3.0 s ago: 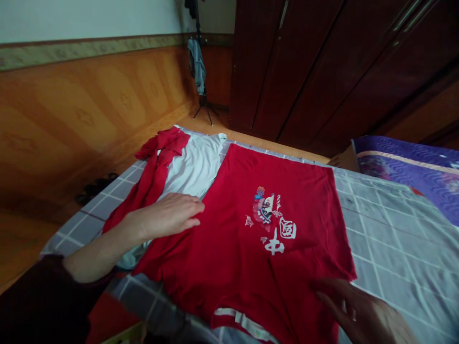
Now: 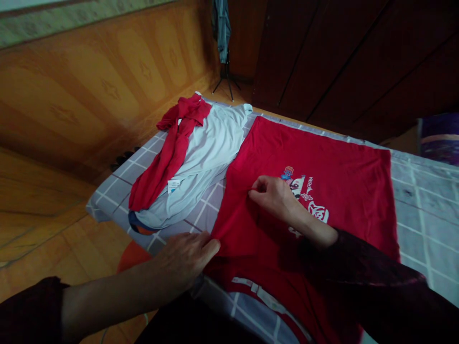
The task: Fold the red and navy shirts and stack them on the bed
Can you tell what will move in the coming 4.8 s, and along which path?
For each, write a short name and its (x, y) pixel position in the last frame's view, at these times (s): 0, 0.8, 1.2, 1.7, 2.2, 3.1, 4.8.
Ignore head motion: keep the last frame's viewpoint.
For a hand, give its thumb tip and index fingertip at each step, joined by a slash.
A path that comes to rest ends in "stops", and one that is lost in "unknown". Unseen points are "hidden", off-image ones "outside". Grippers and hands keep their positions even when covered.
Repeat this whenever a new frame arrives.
red T-shirt with printed graphic: (298, 220) (296, 215) (297, 215) (298, 213) (301, 204) (292, 203) (373, 269)
left hand: (199, 258)/(214, 253) (230, 196)/(236, 190) (228, 192)/(224, 193) (231, 191)/(230, 190) (267, 158)/(268, 144) (272, 140)/(267, 128) outside/(406, 257)
right hand: (255, 192)/(252, 195) (258, 241)/(255, 252) (263, 247)/(261, 255) (267, 249)/(262, 253) (275, 232)/(272, 203) (335, 158)/(347, 148) outside/(445, 47)

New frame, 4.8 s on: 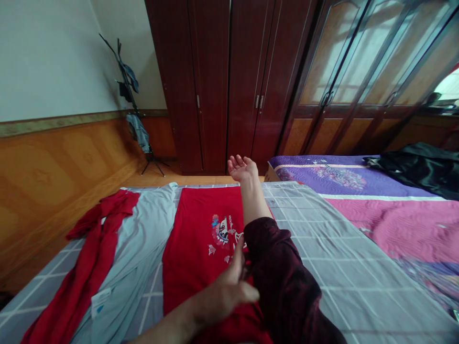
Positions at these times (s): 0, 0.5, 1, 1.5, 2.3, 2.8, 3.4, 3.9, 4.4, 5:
red T-shirt with printed graphic: (214, 250) (214, 250) (214, 250) (226, 237) (225, 243) (225, 234) (225, 221) (223, 206) stops
left hand: (262, 288)/(254, 237) (278, 264)/(303, 275) unknown
right hand: (243, 157)/(231, 154) (247, 130)/(243, 127) (234, 188)/(231, 189) (251, 262)/(244, 236) (296, 338)/(273, 321) unknown

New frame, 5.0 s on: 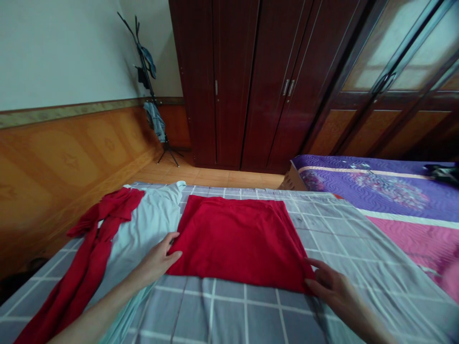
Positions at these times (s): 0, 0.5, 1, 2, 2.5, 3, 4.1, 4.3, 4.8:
red T-shirt with printed graphic: (238, 239) (238, 262) (241, 259) (242, 254) (242, 256) (242, 256) (236, 259) stops
left hand: (182, 250)/(182, 235) (167, 271)/(173, 252) (195, 213)/(198, 213) (201, 204)/(202, 209) (197, 214)/(198, 217) (195, 209)/(198, 212) (218, 220)/(219, 213) (221, 228)/(222, 214) (221, 227)/(222, 214)
right hand: (306, 274)/(301, 260) (322, 297)/(314, 278) (211, 268)/(209, 247) (163, 314)/(154, 298) (163, 317)/(156, 299) (164, 315)/(156, 298) (216, 252)/(216, 244) (272, 215)/(271, 220) (274, 217)/(272, 218)

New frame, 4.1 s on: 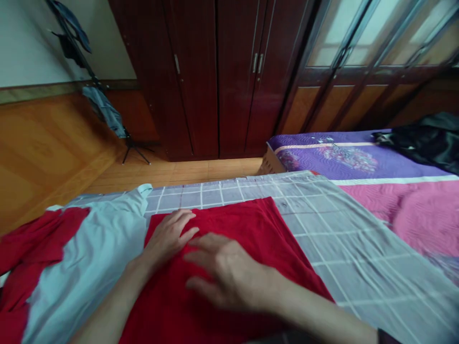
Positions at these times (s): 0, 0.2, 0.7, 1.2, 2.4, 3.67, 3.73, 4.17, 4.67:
red T-shirt with printed graphic: (222, 268) (224, 273) (224, 268) (224, 269) (220, 268) (218, 273) (219, 271) (222, 267) (231, 288)
left hand: (195, 226)/(196, 217) (201, 234)/(201, 216) (200, 233)/(201, 216) (200, 232)/(201, 215) (201, 239)/(199, 213) outside/(176, 294) outside/(171, 297) outside/(156, 325) outside
right hand: (191, 280)/(193, 266) (257, 207)/(257, 213) (259, 207)/(257, 209) (259, 206)/(257, 206) (239, 224)/(247, 203) (275, 290)/(272, 253) (288, 288)/(288, 251) (308, 286)/(316, 283) (313, 289)/(316, 262)

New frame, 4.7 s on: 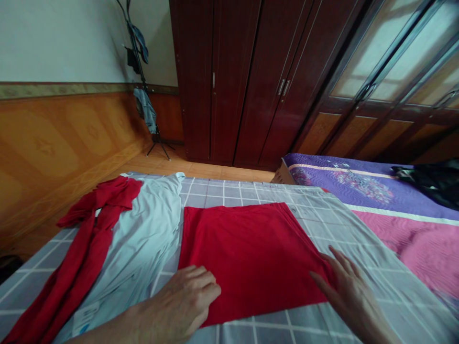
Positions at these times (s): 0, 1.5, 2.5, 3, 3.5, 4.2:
red T-shirt with printed graphic: (247, 256) (244, 261) (244, 260) (239, 258) (215, 258) (212, 256)
left hand: (206, 299)/(220, 304) (220, 267)/(216, 232) (214, 245)/(209, 222) (191, 208)/(192, 209) (199, 220)/(197, 212) (191, 231)/(194, 211)
right hand: (312, 273)/(317, 256) (229, 231)/(233, 210) (308, 250)/(316, 260) (284, 235)/(278, 227) (186, 284)/(181, 267) (191, 317)/(184, 317)

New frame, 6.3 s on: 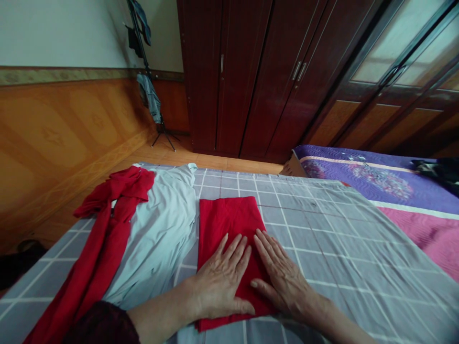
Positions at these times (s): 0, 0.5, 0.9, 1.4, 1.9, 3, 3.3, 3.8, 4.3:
left hand: (256, 317)/(254, 249) (258, 318)/(252, 250) (259, 317)/(253, 251) (257, 318)/(254, 251) (247, 245)/(243, 222) (233, 236)/(232, 210) (231, 241)/(221, 210) (246, 284)/(235, 229) (252, 310)/(247, 244)
right hand: (252, 284)/(253, 242) (247, 234)/(239, 217) (239, 220)/(237, 204) (217, 225)/(212, 209) (237, 231)/(232, 214) (237, 230)/(233, 210) (242, 223)/(245, 205) stops

